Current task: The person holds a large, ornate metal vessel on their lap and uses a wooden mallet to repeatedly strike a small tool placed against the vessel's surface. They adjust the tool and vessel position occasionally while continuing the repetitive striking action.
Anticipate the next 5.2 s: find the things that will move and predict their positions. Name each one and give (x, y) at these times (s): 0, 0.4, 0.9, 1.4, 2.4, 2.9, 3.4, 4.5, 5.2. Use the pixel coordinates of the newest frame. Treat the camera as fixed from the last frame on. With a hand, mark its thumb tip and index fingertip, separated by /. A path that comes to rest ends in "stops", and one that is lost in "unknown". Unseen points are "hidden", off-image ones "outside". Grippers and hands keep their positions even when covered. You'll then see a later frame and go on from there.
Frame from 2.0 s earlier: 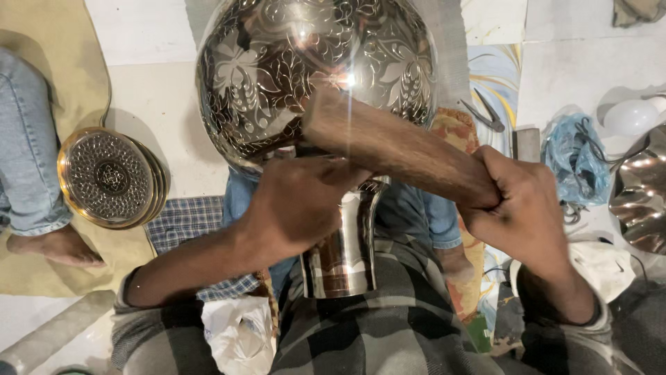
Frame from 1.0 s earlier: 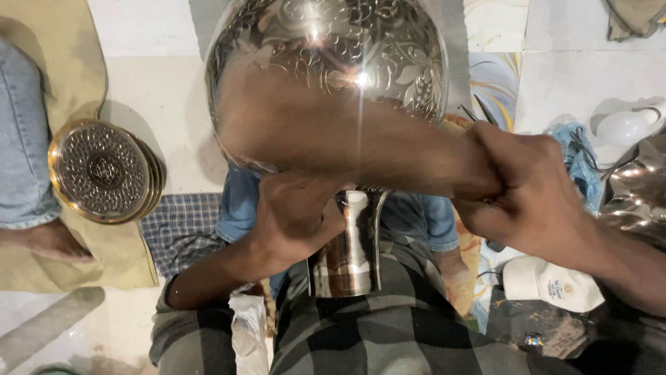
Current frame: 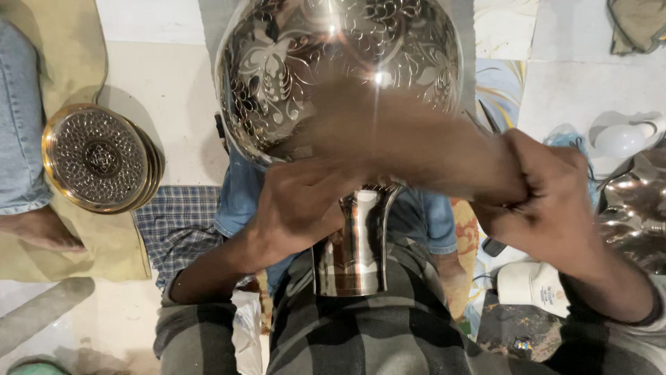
wooden mallet stick: (421, 144) (347, 84) (455, 99) (365, 150) (469, 197) (574, 101) (498, 128) (389, 109) (371, 118)
large engraved metal vase: (341, 102) (344, 131) (340, 104) (344, 99) (339, 105) (339, 106) (341, 103) (308, 114) (336, 90)
small metal chisel: (377, 168) (373, 165) (377, 172) (370, 172) (353, 171) (357, 165) (334, 159) hidden hidden
left hand: (345, 183)/(366, 166) (346, 208)/(355, 169) (353, 203)/(367, 164) (338, 200)/(359, 174) (336, 179)/(355, 158) (319, 191)/(347, 152) (349, 158)/(347, 131) (321, 152)/(346, 142) (348, 162)/(371, 145)
right hand: (481, 197)/(500, 177) (472, 186)/(477, 146) (458, 181)/(473, 158) (491, 181)/(493, 151) (415, 232)/(427, 226) (472, 160)/(485, 151) (417, 183)/(429, 180) (490, 211)/(515, 179) (472, 211)/(486, 166)

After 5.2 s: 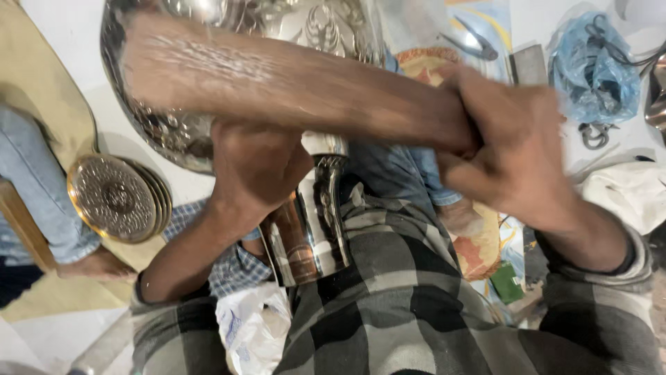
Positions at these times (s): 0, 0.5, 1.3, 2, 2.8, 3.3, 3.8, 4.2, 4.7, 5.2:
wooden mallet stick: (307, 89) (450, 139) (398, 116) (438, 120) (249, 115) (258, 107) (364, 63) (228, 131) (371, 50) (261, 103)
large engraved metal vase: (255, 73) (260, 81) (258, 76) (259, 76) (255, 67) (256, 55) (258, 89) (258, 70) (258, 82) (257, 51)
small metal chisel: hidden (363, 123) (352, 111) (357, 126) hidden hidden (305, 127) (291, 121) (273, 112) hidden
left hand: (299, 142)/(313, 118) (317, 105)/(342, 116) (309, 102)/(345, 96) (313, 104)/(344, 114) (272, 149)/(279, 148) (245, 133)/(239, 136) (285, 149)/(304, 104) (290, 155)/(290, 132) (255, 124)/(268, 90) (275, 147)/(283, 130)
right hand: (451, 154)/(449, 100) (406, 151)/(418, 155) (392, 182)/(406, 167) (407, 166)/(423, 167) (431, 138)/(440, 107) (431, 155)/(421, 101) (402, 150)/(407, 124) (412, 130)/(426, 101) (396, 136)/(412, 113) (440, 129)/(442, 81)

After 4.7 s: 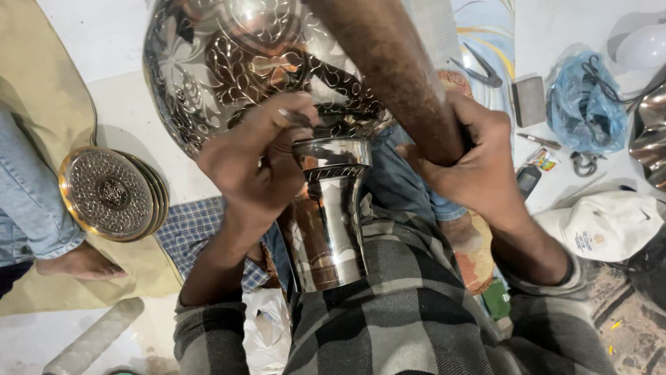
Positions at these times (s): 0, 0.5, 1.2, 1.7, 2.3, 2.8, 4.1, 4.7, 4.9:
wooden mallet stick: (393, 68) (288, 109) (316, 140) (482, 119) (403, 114) (412, 142) (273, 148) (290, 133) (295, 125)
large engraved metal vase: (286, 89) (283, 58) (284, 88) (286, 90) (284, 89) (286, 89) (286, 91) (288, 85) (286, 65)
small metal chisel: (298, 119) hidden hidden (375, 134) (364, 127) hidden hidden hidden hidden
left hand: (277, 128)/(298, 97) (290, 153)/(302, 137) (315, 142)/(334, 132) (350, 124)/(371, 124) (333, 118)/(354, 111) (347, 138)/(359, 128) (309, 163)/(284, 148) (295, 162)/(292, 179) (307, 165)/(303, 167)
right hand: (410, 150)/(428, 130) (460, 147)/(467, 103) (466, 157)/(476, 122) (431, 162)/(444, 161) (399, 184)/(411, 168) (425, 184)/(439, 177) (457, 150)/(458, 125) (439, 134)/(444, 97) (482, 151)/(479, 99)

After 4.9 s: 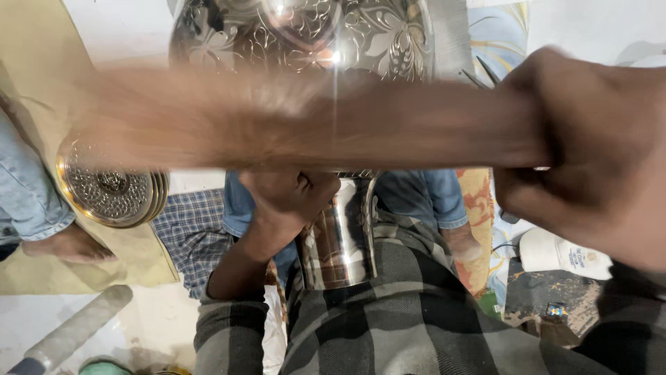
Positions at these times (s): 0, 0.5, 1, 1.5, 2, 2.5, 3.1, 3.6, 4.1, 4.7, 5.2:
wooden mallet stick: (312, 123) (491, 73) (380, 51) (233, 111) (349, 109) (593, 47) (444, 85) (472, 120) (427, 70) (319, 132) (283, 154)
large engraved metal vase: (306, 63) (308, 84) (307, 87) (313, 45) (317, 62) (311, 79) (309, 78) (308, 78) (313, 80) (320, 78) (316, 82)
small metal chisel: hidden (315, 116) (329, 123) (351, 123) (374, 123) (396, 123) (400, 114) (399, 129) hidden hidden hidden
left hand: (318, 164)/(313, 165) (308, 120)/(325, 104) (311, 140)/(321, 108) (331, 142)/(324, 127) (343, 141)/(347, 138) (352, 111)/(384, 111) (339, 104)/(383, 103) (360, 103)/(394, 118) (340, 111)/(377, 108) (336, 148)/(332, 121) (338, 154)/(329, 127)
right hand: (496, 163)/(498, 112) (440, 136)/(449, 135) (471, 142)/(489, 112) (479, 141)/(481, 102) (506, 153)/(505, 110) (475, 153)/(494, 140) (432, 185)/(444, 166) (464, 186)/(477, 167) (488, 157)/(517, 137) (484, 151)/(485, 109) (456, 158)/(452, 121)

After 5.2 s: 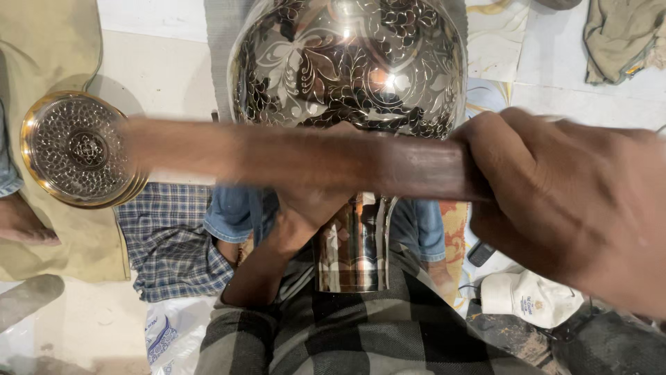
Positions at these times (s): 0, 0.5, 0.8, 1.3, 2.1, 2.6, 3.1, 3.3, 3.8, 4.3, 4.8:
wooden mallet stick: (312, 158) (371, 88) (396, 84) (362, 126) (476, 77) (531, 120) (472, 91) (506, 85) (464, 135) (444, 115) (279, 148)
large engraved metal vase: (349, 102) (349, 121) (346, 103) (350, 84) (345, 99) (351, 99) (349, 98) (348, 96) (350, 94) (350, 96) (357, 89)
small metal chisel: hidden (299, 128) (338, 130) (362, 134) (400, 139) (416, 147) (404, 129) (411, 136) hidden hidden hidden
left hand: (353, 171)/(350, 144) (311, 143)/(303, 134) (339, 126)/(343, 114) (326, 149)/(337, 123) (358, 131)/(394, 125) (368, 132)/(409, 138) (374, 122)/(397, 114) (387, 129)/(409, 122) (381, 131)/(416, 135) (353, 132)/(392, 126) (340, 159)/(331, 169)
right hand: (472, 190)/(476, 158) (494, 173)/(504, 141) (470, 173)/(470, 134) (513, 162)/(505, 122) (509, 177)/(538, 150) (486, 188)/(506, 182) (458, 188)/(480, 177) (462, 186)/(479, 175) (486, 182)/(512, 168) (499, 201)/(512, 156) (480, 175)/(476, 133)

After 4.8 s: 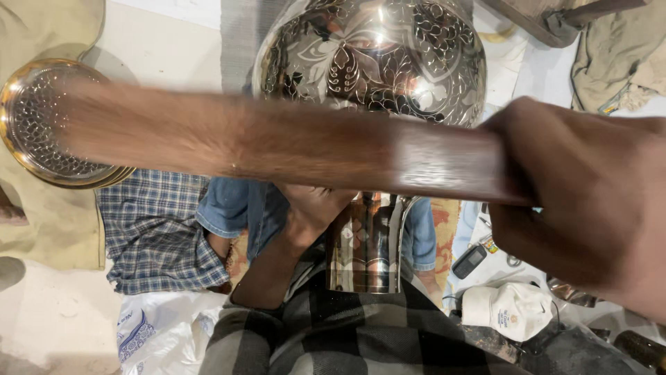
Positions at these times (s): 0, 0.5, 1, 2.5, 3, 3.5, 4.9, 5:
wooden mallet stick: (297, 144) (345, 148) (350, 100) (335, 136) (401, 119) (440, 116) (443, 107) (407, 118)
large engraved metal vase: (370, 96) (370, 101) (372, 114) (377, 96) (374, 101) stops
left hand: (346, 162)/(336, 171) (350, 170)/(349, 168) (330, 146)/(326, 137) (341, 149)/(350, 149) (369, 148)/(385, 150) (362, 150)/(404, 140) (376, 137)/(400, 140) (382, 143)/(395, 142)
right hand: (493, 189)/(493, 149) (489, 164)/(494, 139) (498, 162)/(507, 134) (476, 167)/(492, 136) (514, 183)/(527, 141) (497, 193)/(516, 168) (493, 189)/(513, 161) (505, 185)/(518, 158)

